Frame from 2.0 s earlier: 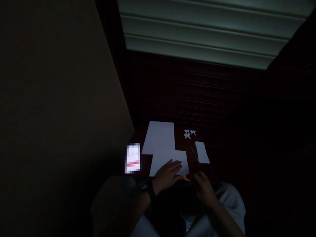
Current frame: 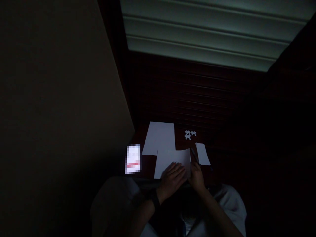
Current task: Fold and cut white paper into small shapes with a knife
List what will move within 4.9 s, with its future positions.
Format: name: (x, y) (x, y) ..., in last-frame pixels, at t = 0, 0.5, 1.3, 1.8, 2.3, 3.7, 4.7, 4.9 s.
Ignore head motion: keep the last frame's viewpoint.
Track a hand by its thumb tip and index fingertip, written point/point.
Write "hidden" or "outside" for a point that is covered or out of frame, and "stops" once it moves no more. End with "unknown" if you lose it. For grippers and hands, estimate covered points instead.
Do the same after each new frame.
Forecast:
left hand: (184, 178)/(188, 170) (168, 165)/(170, 156) stops
right hand: (188, 173)/(184, 168) (190, 176)/(185, 167) (197, 185)/(190, 178) (196, 187)/(189, 180) (193, 185)/(188, 178) (194, 189)/(190, 181) (194, 183)/(188, 180) (190, 182)/(184, 177)

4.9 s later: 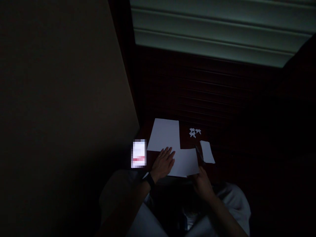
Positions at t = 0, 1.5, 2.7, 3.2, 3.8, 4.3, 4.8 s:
right hand: (195, 179)/(189, 174) (191, 180)/(184, 174) (190, 181)/(184, 175) (192, 182)/(185, 175) (193, 183)/(186, 176) (188, 181)/(181, 172) (186, 181)/(181, 175)

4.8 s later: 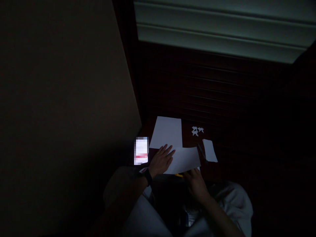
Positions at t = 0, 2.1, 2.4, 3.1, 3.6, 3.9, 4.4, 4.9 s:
folded white paper sheets: hidden (183, 165) (178, 153) (181, 162) (179, 157) stops
yellow utility knife: (182, 176) (229, 182) (213, 178) (209, 166) (204, 161) (202, 158) (206, 158) (198, 170)
right hand: (187, 178)/(182, 173) (222, 182)/(220, 179) (206, 176)/(206, 175) (200, 164)/(204, 167) (197, 161)/(200, 160) (197, 159)/(201, 157) (200, 157)/(203, 159) (202, 176)/(202, 173)

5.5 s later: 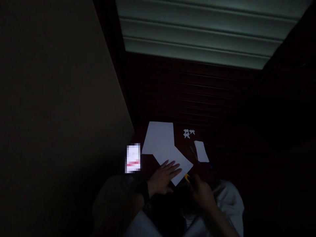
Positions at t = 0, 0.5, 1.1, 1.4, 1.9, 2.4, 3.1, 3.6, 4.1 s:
folded white paper sheets: (173, 164) (171, 166) (171, 165) (171, 166) (169, 164) (170, 162) (170, 160) (172, 156) (172, 156)
yellow utility knife: (188, 178) (191, 181) (190, 184) (190, 189) (189, 184) (186, 167) (188, 181) (187, 174) (187, 177)
left hand: (173, 189)/(182, 170) (178, 179)/(184, 166) (183, 179)/(189, 170) (184, 180)/(190, 172) (183, 174)/(190, 165) unknown
right hand: (191, 183)/(191, 180) (195, 185)/(194, 180) (196, 189)/(193, 184) (196, 194)/(193, 188) (195, 190)/(192, 183) (191, 174)/(189, 167) (192, 187)/(190, 181) (191, 179)/(188, 174) (191, 182)/(189, 177)

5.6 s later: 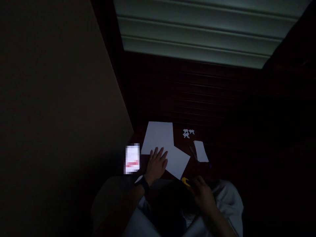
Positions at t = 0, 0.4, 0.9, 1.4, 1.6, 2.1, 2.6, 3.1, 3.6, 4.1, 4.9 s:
left hand: (167, 160)/(169, 151) (163, 159)/(163, 150) (163, 159)/(163, 151) (162, 159)/(163, 151) (161, 157)/(161, 150) (158, 150)/(156, 147) (156, 153)/(155, 148) (183, 161)/(188, 155) (180, 160)/(183, 153) (180, 160)/(183, 153) (177, 160)/(181, 152)

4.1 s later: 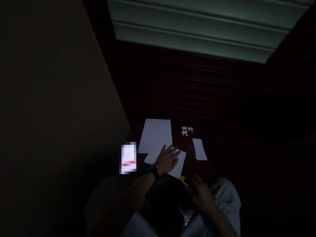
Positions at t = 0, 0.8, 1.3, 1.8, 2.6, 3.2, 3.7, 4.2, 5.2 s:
folded white paper sheets: (166, 161) (166, 161) (166, 161) (165, 163) (163, 167) (159, 159) (161, 147) (154, 151) (164, 152)
yellow utility knife: (184, 180) (184, 181) (184, 181) (182, 192) (184, 160) (190, 156) (187, 158) (185, 156) (204, 160)
right hand: (189, 187)/(186, 178) (189, 187)/(185, 177) (189, 187)/(185, 176) (189, 198)/(183, 187) (186, 165)/(186, 158) (190, 160)/(190, 154) (186, 162)/(186, 156) (188, 163)/(186, 153) (190, 152)/(189, 148)

